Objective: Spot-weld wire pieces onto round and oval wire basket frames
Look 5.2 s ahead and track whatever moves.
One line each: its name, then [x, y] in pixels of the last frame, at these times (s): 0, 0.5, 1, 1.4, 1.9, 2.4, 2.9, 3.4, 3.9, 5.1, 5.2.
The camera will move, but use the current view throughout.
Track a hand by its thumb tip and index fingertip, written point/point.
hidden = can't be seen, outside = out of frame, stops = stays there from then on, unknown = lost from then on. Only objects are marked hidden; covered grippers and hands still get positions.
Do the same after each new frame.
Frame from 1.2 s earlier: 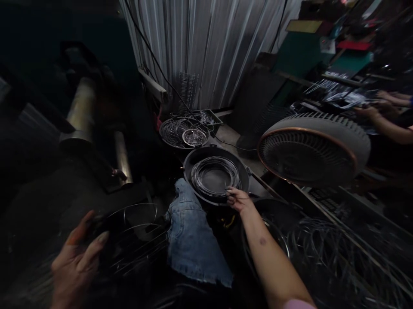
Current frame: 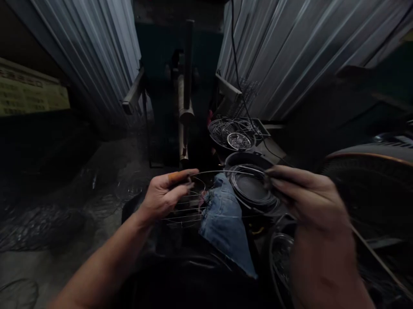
round wire basket frame: [186, 203] [175, 209] [173, 179] [182, 167] [182, 159] [181, 156] [183, 158] [182, 161] [185, 160] [187, 163] [186, 164]
thin wire ring: [223, 194] [178, 203] [174, 171] [182, 159] [181, 152] [181, 148] [183, 150] [183, 155] [187, 155] [189, 158] [188, 159]
left hand: [193, 185]/[193, 171] [162, 210]/[156, 190] [161, 180]/[161, 162] [171, 173]/[175, 158] [172, 165]/[174, 154] [172, 162]/[175, 151] [173, 162]/[173, 147] [191, 171]/[181, 165] [186, 164]/[182, 162] [183, 164]/[183, 166] [182, 163]/[183, 166]
right hand: [268, 183]/[265, 173] [172, 184]/[164, 184] [187, 165]/[187, 165] [192, 159]/[192, 161] [191, 151]/[191, 154] [191, 148]/[192, 150] [198, 150]/[200, 148] [208, 158]/[209, 158] [198, 163]/[196, 163] [203, 169]/[202, 167] [204, 169]/[200, 170]

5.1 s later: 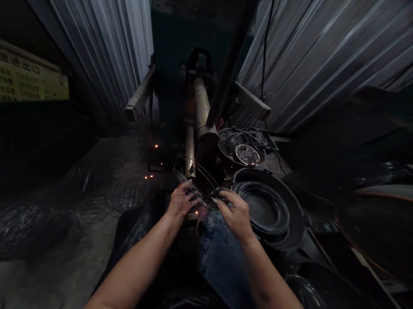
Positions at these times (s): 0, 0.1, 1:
right hand: [215, 196]/[215, 193] [217, 197]/[212, 196] [209, 188]/[208, 185]

